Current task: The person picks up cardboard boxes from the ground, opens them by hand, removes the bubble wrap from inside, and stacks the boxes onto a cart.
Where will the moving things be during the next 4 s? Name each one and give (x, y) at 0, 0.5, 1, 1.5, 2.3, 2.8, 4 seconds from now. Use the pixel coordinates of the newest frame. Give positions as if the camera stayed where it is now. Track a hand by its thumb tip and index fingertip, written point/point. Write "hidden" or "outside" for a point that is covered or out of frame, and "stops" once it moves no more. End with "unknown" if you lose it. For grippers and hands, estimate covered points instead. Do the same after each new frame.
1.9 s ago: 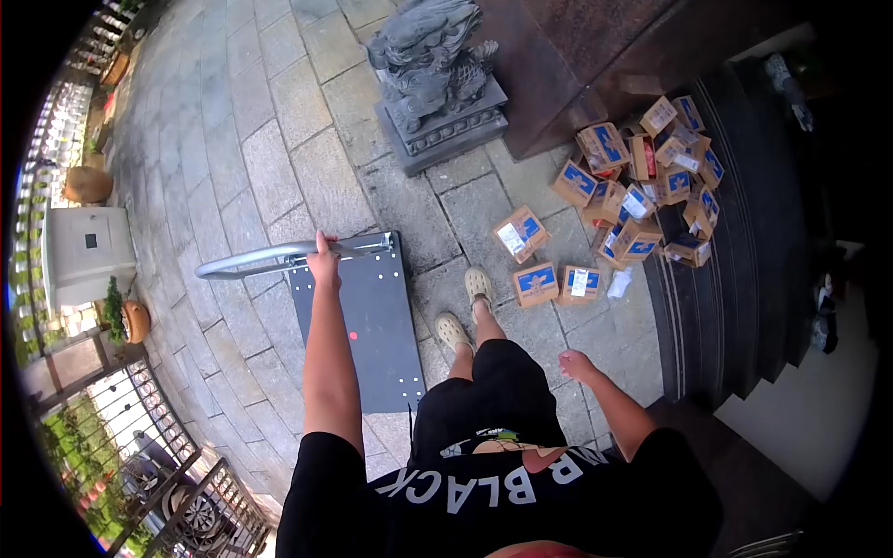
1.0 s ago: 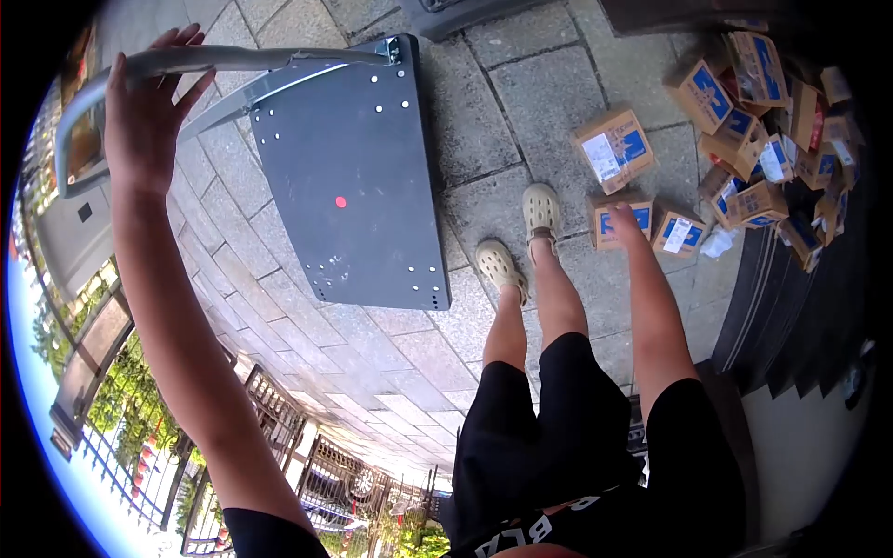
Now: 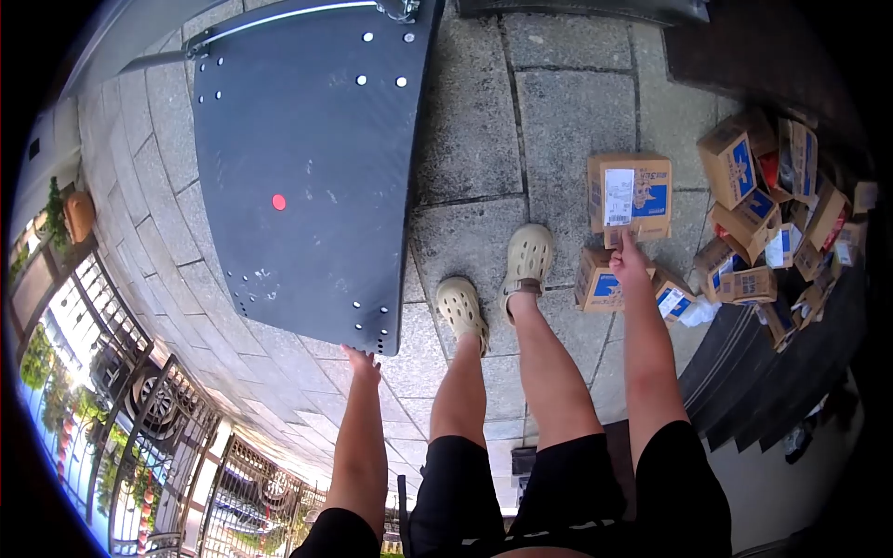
cardboard box with blue print and white label: (629, 197) (499, 161) (241, 119) (212, 116) (212, 116) (212, 108) (211, 117)
left hand: (340, 339)/(352, 342) (366, 364)/(384, 364) (373, 409)/(397, 398) (413, 434)/(437, 422) (221, 271)/(210, 255) (232, 162)/(231, 133) (340, 231)/(333, 203)
right hand: (624, 227)/(618, 234) (533, 216)/(531, 212) (192, 163)/(202, 162) (308, 184)/(322, 178) (616, 324)/(603, 329) (600, 317)/(595, 323) (613, 279)/(600, 281)

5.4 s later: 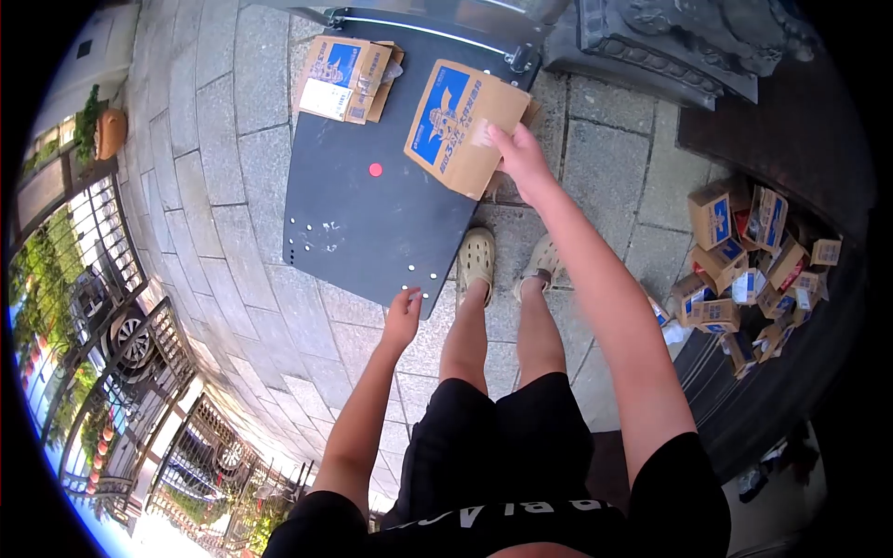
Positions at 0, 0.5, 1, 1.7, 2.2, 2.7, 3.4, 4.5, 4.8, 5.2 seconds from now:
cardboard box with blue print: (465, 128) (439, 83) stops
small cardboard box with blue print and white label: (659, 312) (659, 312) (659, 312) (659, 312) (659, 312) (647, 314) (633, 328) (436, 387) (406, 371) (335, 288)
left hand: (420, 296)/(418, 289) (394, 334)/(394, 331) (427, 300)/(427, 300) (626, 332)/(619, 330) (620, 333)/(611, 332) (594, 329)/(585, 330) (613, 354)/(588, 309) (415, 379)/(408, 348) (384, 364)/(372, 335) (331, 281)/(288, 268)
right hand: (492, 128)/(487, 125) (534, 178)/(544, 173) (615, 337)/(611, 344) (644, 362)/(634, 361) (642, 334)/(629, 332) (641, 319)/(630, 315) (618, 350)/(630, 329) (446, 422)/(433, 380) (400, 396)/(406, 335) (379, 291)/(394, 239)

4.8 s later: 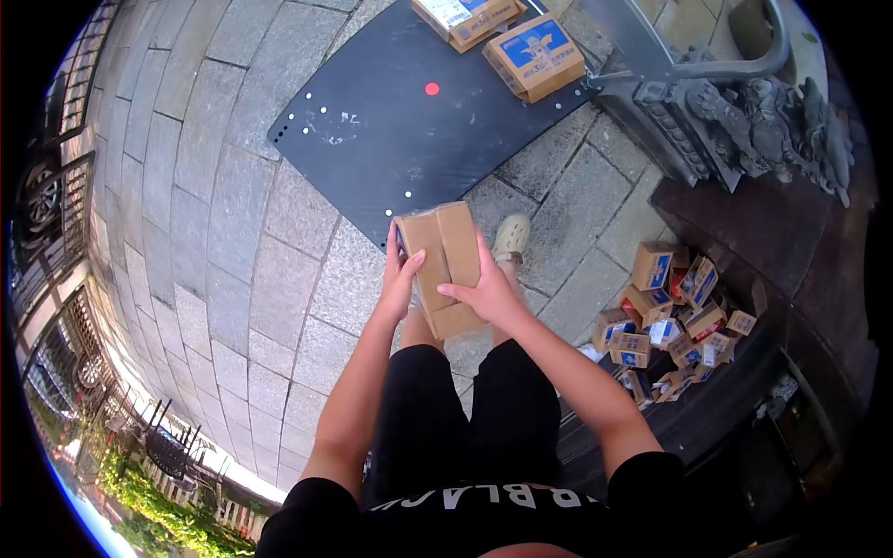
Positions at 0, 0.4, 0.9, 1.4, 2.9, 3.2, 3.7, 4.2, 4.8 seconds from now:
cardboard box with blue print: (534, 57) (534, 57) (534, 57) (522, 43) (499, 6) outside outside stops
small cardboard box with blue print and white label: (442, 268) (396, 156) (386, 41) (394, 29) stops
left hand: (422, 251)/(397, 224) (408, 139)/(347, 109) (417, 49)/(410, 1) (422, 37)/outside (413, 25)/(394, 11) (430, 182)/(432, 176) (426, 504)/(463, 492) outside (643, 489)/(632, 495)
right hand: (441, 290)/(471, 224) (469, 168)/(490, 136) (548, 110)/(561, 104) (523, 48)/(549, 52) (523, 18)/(517, 22) outside (558, 140)/(557, 148) (588, 341)/(583, 346) (607, 355)/(600, 356)

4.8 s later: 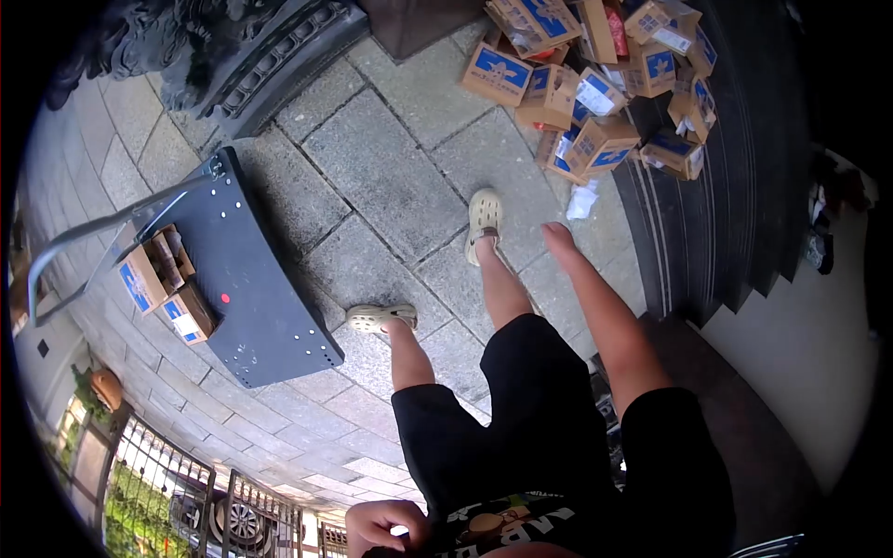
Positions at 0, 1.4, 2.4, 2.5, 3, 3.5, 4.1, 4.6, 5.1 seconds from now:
cardboard box with blue print and side label: (497, 74) (444, 191) (331, 462) (318, 475) (306, 504) (299, 521) (251, 525) (162, 352) (148, 277)
left hand: (395, 550)/(416, 548) (416, 288)/(368, 262) (332, 459)/(345, 447) (325, 469)/(338, 453) (315, 484)/(325, 466) (340, 535)/(307, 495) (269, 502)/(260, 482) (253, 453)/(243, 451) (131, 331)/(132, 332)
right hand: (539, 225)/(540, 232) (464, 199)/(445, 186) (332, 462)/(285, 425) (323, 482)/(267, 444) (311, 506)/(290, 486) (303, 473)/(283, 439) (260, 505)/(268, 470) (172, 300)/(186, 287) (172, 242)/(187, 222)

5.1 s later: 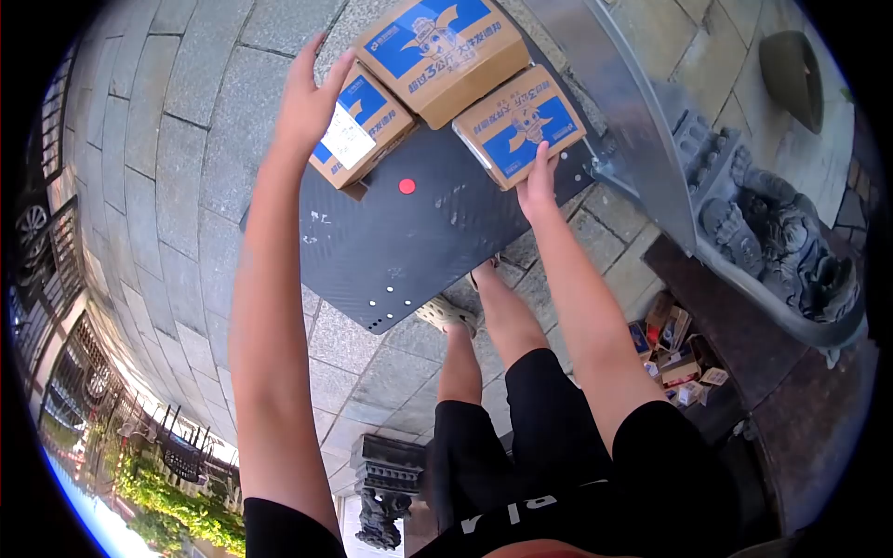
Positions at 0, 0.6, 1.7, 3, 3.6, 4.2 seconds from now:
cardboard box with blue print and white label: hidden hidden hidden (437, 63) (503, 162) (443, 487)
cardboard box with blue print: (441, 50) (449, 55) (437, 63) (335, 134) (319, 138) (319, 138)
cardboard box with blue print and side label: (519, 126) (508, 149) (474, 188) stops
left hand: (355, 56)/(319, 33) (423, 50)/(373, 11) (403, 94)/(334, 63) (303, 151)/(265, 127) (349, 289)/(276, 213) (405, 529)/(413, 493)
right hand: (545, 142)/(551, 142) (532, 167)/(540, 169) (536, 93)/(549, 76) (509, 69)/(509, 53) (605, 199)/(595, 189) (464, 474)/(454, 469)

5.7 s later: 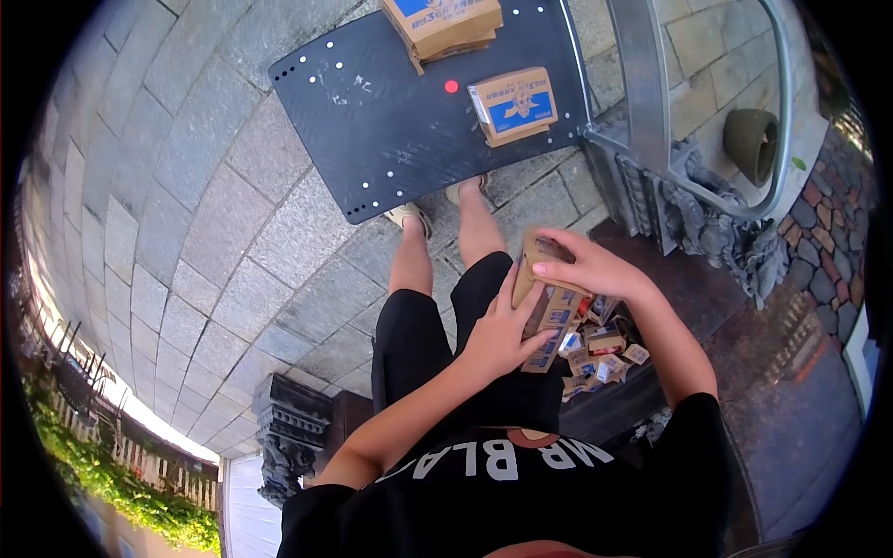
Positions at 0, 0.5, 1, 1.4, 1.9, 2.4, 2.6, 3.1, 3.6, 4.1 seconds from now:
cardboard box with blue print and white label: (547, 301) (565, 277) (577, 262) (590, 233) (614, 128) (564, 16) (548, 5) (521, 10) stops
cardboard box with blue print: (441, 21) (441, 21) (441, 21) (441, 21) (441, 21) (435, 6) (424, 12) (426, 21) stops
cardboard box with blue print and side label: (513, 106) (513, 106) (513, 106) (513, 106) (513, 106) (513, 106) (513, 106) (513, 106) (513, 106) (530, 85)
left hand: (553, 337)/(541, 278) (562, 311)/(517, 248) (523, 224)/(536, 237) (544, 206)/(553, 222) (590, 108)/(552, 86) outside outside outside/(408, 5) outside/(419, 13) (421, 1)/(420, 14)
right hand: (539, 267)/(542, 235) (556, 280)/(559, 218) (591, 254)/(586, 209) (595, 211)/(588, 178) (615, 123)/(602, 115) (590, 41)/(568, 34) (575, 26)/(561, 26) (542, 14)/(544, 22) (559, 101)/(581, 115) (540, 91)/(528, 99)

